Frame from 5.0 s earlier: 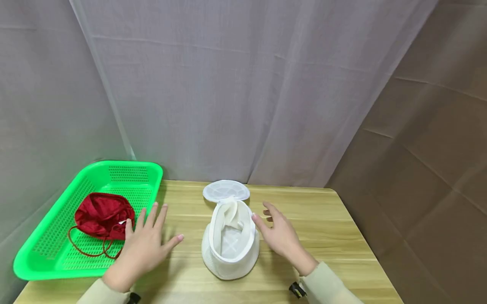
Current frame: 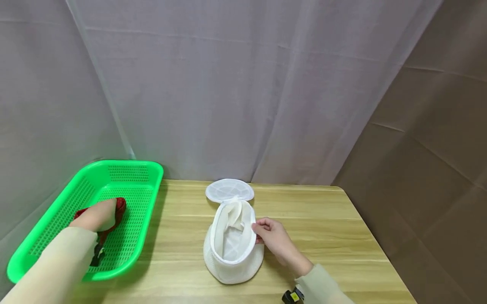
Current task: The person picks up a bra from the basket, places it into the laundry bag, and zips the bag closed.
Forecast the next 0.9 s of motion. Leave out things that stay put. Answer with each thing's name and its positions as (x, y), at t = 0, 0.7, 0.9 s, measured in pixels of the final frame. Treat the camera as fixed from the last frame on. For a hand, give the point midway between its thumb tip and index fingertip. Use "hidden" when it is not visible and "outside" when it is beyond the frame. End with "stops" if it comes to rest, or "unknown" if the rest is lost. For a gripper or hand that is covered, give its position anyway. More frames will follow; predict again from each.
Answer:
red bra: (113, 213) (135, 190) hidden
left hand: (120, 217) (141, 199) unknown

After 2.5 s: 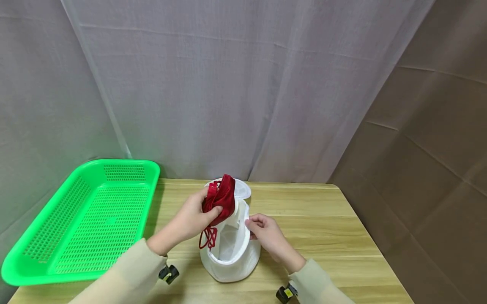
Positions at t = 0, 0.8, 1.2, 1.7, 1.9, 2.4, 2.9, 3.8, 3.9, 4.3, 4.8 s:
red bra: (219, 200) (230, 221) (229, 226) (213, 227) (209, 225) (212, 230) (209, 228) (212, 233) (213, 233) (213, 233) (212, 226)
white mesh laundry bag: (230, 242) (231, 249) (231, 250) (227, 247) (224, 245) (221, 245) (221, 243) (221, 245) (221, 246) (222, 246) (220, 238)
left hand: (230, 201) (237, 223) (237, 232) (226, 241) (222, 237) (219, 208) (199, 205) (206, 229) (205, 230) (206, 230) (205, 212)

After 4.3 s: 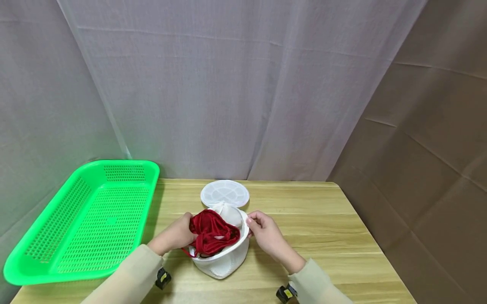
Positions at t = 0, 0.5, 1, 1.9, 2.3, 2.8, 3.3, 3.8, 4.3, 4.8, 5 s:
red bra: (213, 232) (212, 224) (203, 222) (205, 223) (211, 225) (216, 222) (209, 222) (207, 228) stops
white mesh laundry bag: (222, 244) (220, 236) (218, 228) (219, 228) (222, 230) (222, 231) (220, 229) (220, 229) (220, 229) stops
left hand: (206, 229) (205, 211) (200, 209) (203, 212) (221, 215) (224, 213) (209, 211) (208, 209) (207, 212) stops

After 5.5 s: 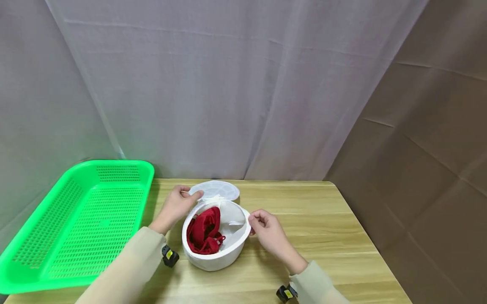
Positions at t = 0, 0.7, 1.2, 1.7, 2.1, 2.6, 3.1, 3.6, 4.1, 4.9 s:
left hand: (204, 190) (200, 196) (202, 195) (208, 195) (205, 193) (204, 196) (207, 197) (208, 202) (207, 212) (201, 215)

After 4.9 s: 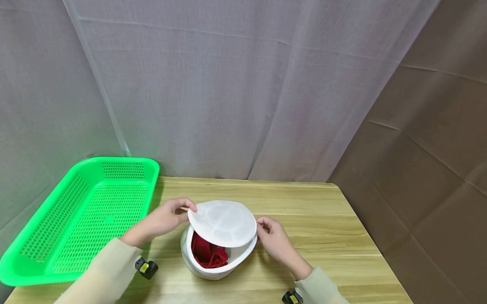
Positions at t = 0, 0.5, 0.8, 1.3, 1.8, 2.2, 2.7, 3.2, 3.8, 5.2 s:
white mesh laundry bag: (220, 238) (218, 239) (217, 241) (216, 241) (219, 239) (216, 237) (215, 244) (222, 256) (219, 264) (213, 258)
left hand: (204, 213) (198, 215) (195, 216) (207, 216) (214, 211) (213, 205) (215, 213) (225, 222) (228, 228) (222, 217)
right hand: (262, 225) (262, 226) (261, 225) (257, 227) (256, 227) (253, 227) (253, 228) (253, 213) (246, 223) (250, 225)

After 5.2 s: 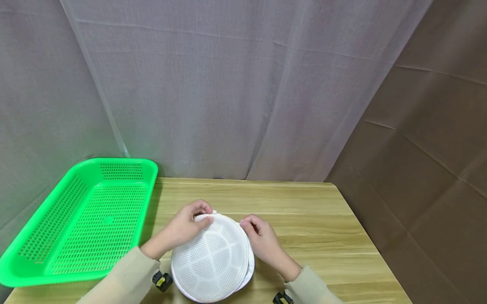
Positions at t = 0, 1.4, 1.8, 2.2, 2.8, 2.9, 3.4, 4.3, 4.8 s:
white mesh laundry bag: (212, 258) (215, 259) (215, 258) (214, 255) (213, 253) (213, 251) (213, 247) (221, 245) (218, 255)
left hand: (221, 217) (226, 221) (224, 219) (221, 216) (219, 214) (218, 213) (214, 209) (219, 208) (231, 212)
right hand: (249, 224) (244, 224) (246, 223) (248, 223) (250, 223) (250, 223) (252, 222) (254, 213) (247, 217)

